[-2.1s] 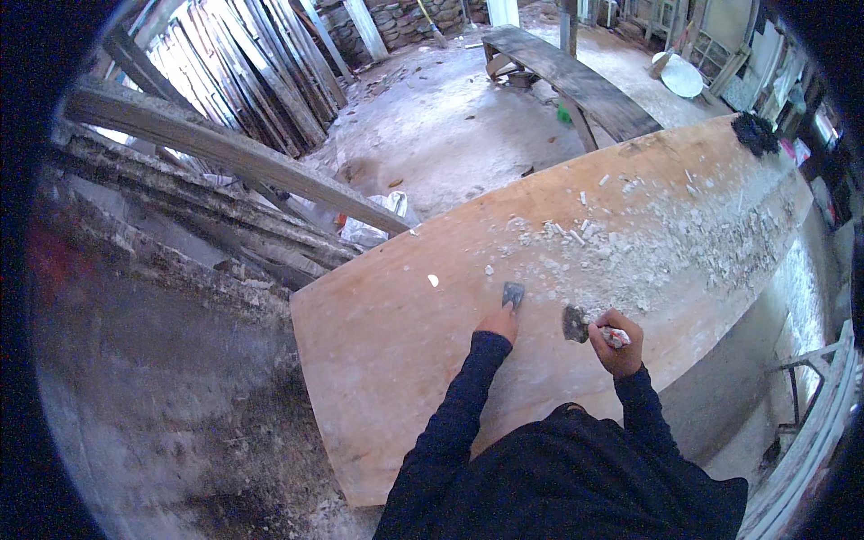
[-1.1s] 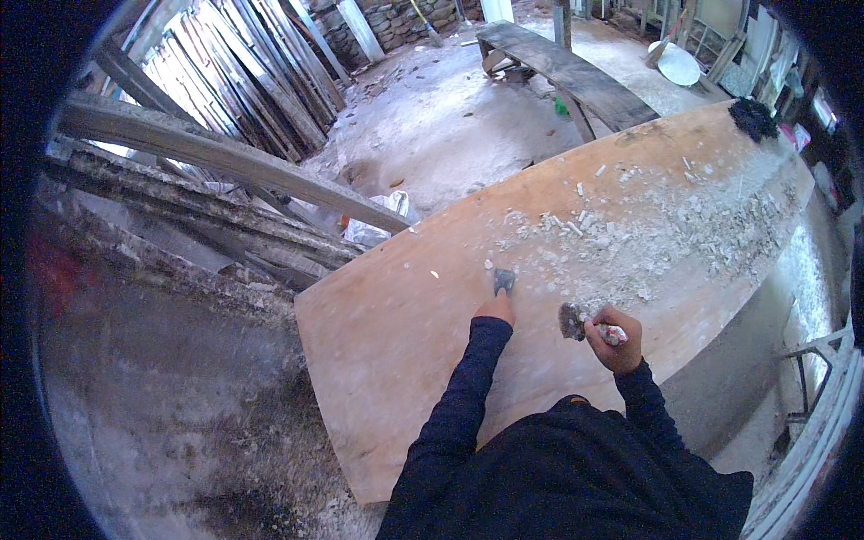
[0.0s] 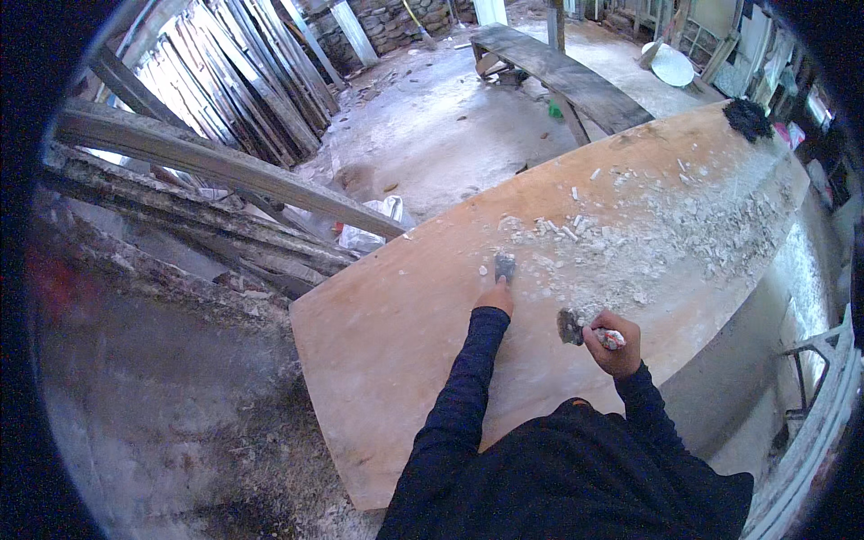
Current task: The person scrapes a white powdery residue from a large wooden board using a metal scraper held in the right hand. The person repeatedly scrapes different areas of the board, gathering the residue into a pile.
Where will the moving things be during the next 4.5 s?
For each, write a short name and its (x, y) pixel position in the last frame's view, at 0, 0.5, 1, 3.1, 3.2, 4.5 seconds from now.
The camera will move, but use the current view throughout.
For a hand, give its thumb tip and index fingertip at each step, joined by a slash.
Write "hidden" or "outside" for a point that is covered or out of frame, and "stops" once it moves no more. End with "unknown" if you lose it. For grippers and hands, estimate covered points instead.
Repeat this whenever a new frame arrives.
metal scraper: (504, 271) (523, 320) (521, 325) (532, 292) (533, 297) (545, 298)
paintbrush with white and red handle: (586, 331) (596, 332) (607, 337) (624, 367) (626, 368) (670, 335)
left hand: (507, 288)/(503, 281) (524, 341)/(520, 329) (524, 343)/(519, 329) (534, 306)/(529, 300) (534, 311)/(530, 304) (548, 313)/(539, 306)
right hand: (588, 330)/(598, 331) (599, 329)/(607, 332) (610, 334)/(618, 336) (627, 363)/(636, 365) (630, 364)/(638, 367) (668, 332)/(677, 332)

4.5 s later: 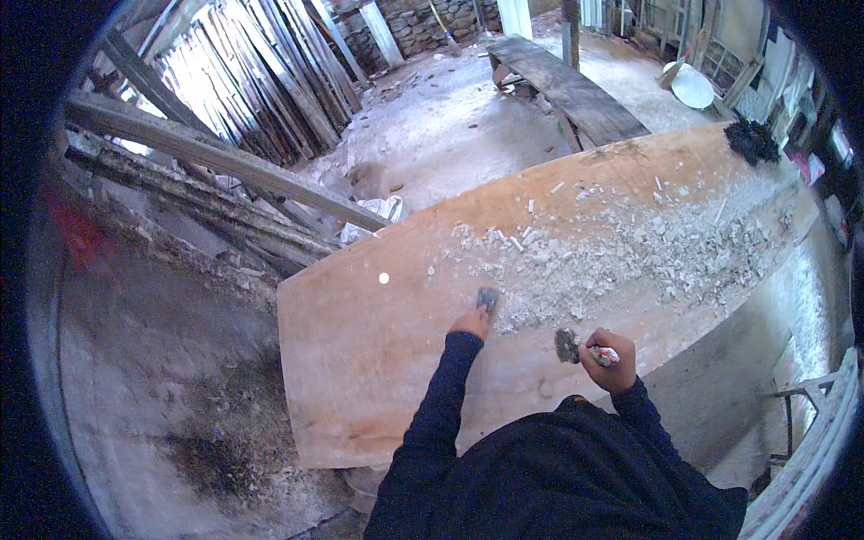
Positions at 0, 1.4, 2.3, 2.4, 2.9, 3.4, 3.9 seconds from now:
metal scraper: (486, 302) (476, 317) (467, 265) (468, 266) (477, 257) (467, 250) (470, 262)
paintbrush with white and red handle: (582, 351) (572, 318) (563, 306) (558, 303) (563, 305) (555, 303) (554, 309)
left hand: (485, 316)/(481, 310) (480, 330)/(474, 320) (470, 279)/(466, 273) (469, 280)/(467, 273) (479, 269)/(475, 262) (472, 263)/(468, 254) (475, 279)/(469, 273)
right hand: (580, 348)/(591, 349) (571, 316)/(580, 315) (564, 304)/(573, 304) (559, 302)/(569, 302) (565, 303)/(574, 302) (556, 302)/(566, 302) (556, 309)/(565, 308)

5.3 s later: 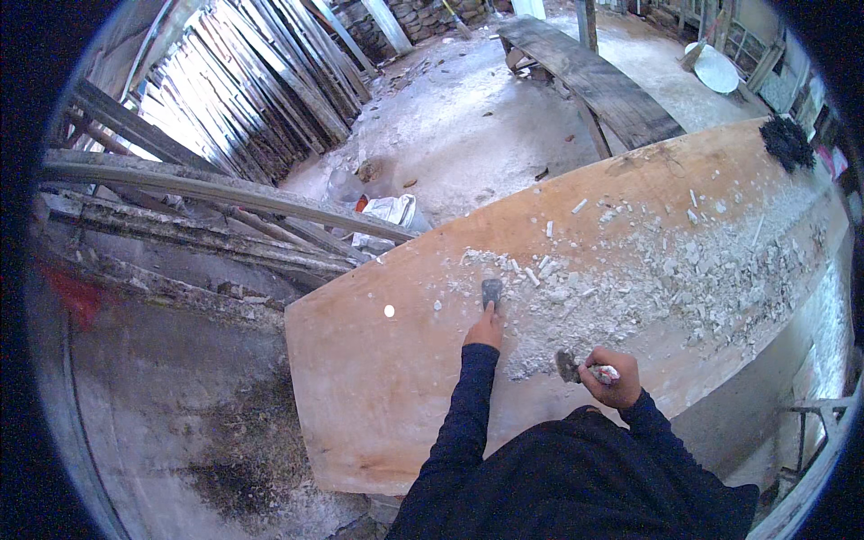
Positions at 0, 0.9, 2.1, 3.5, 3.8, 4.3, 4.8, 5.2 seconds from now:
metal scraper: (491, 297) (420, 434) (468, 416) (426, 446) (405, 411) (399, 396) (399, 379) (386, 329)
paintbrush with white and red handle: (582, 370) (525, 285) (602, 325) (428, 287) (591, 275) (347, 301) (567, 267) (450, 304)
left hand: (497, 317)/(488, 305) (433, 451)/(421, 440) (472, 440)/(460, 426) (433, 469)/(425, 459) (408, 434)/(396, 420) (399, 418)/(398, 403) (397, 403)/(396, 388) (387, 347)/(387, 337)
right hand: (582, 369)/(591, 369) (534, 275)/(537, 272) (602, 325)/(606, 322) (432, 281)/(436, 278) (583, 264)/(588, 266) (351, 300)/(355, 294) (565, 255)/(572, 257) (457, 300)/(461, 302)

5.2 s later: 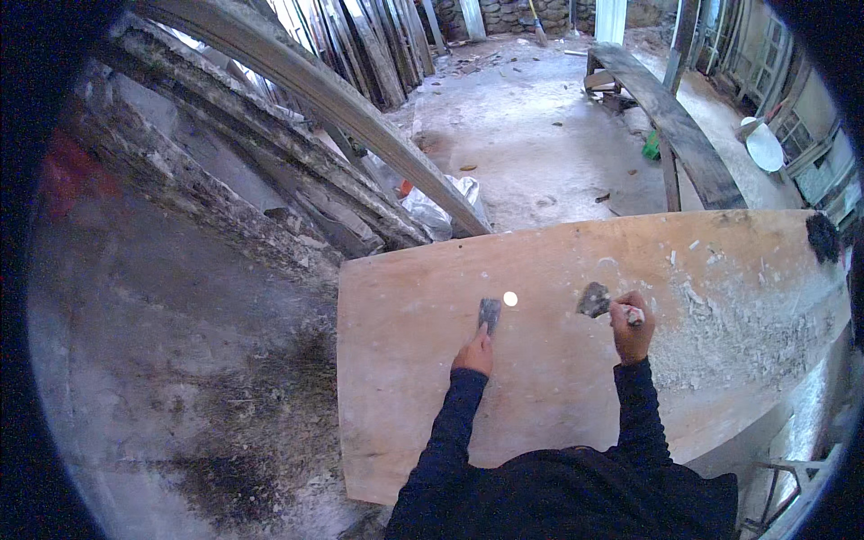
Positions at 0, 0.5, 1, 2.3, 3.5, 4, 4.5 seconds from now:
metal scraper: (487, 319) (487, 285) (493, 295) (390, 439) (410, 434) (420, 432) (409, 444)
paintbrush with white and red handle: (607, 306) (619, 330) (597, 331) (552, 284) (397, 343) (602, 303) (454, 361)
left hand: (487, 340)/(483, 327) (491, 306)/(484, 296) (493, 313)/(487, 300) (402, 463)/(385, 452) (424, 460)/(408, 447) (430, 462)/(413, 447) (423, 469)/(407, 456)
right hand: (617, 304)/(620, 307) (627, 330)/(631, 332) (605, 334)/(609, 333) (559, 287)/(561, 285) (404, 344)/(409, 333) (610, 298)/(612, 296) (468, 361)/(474, 353)

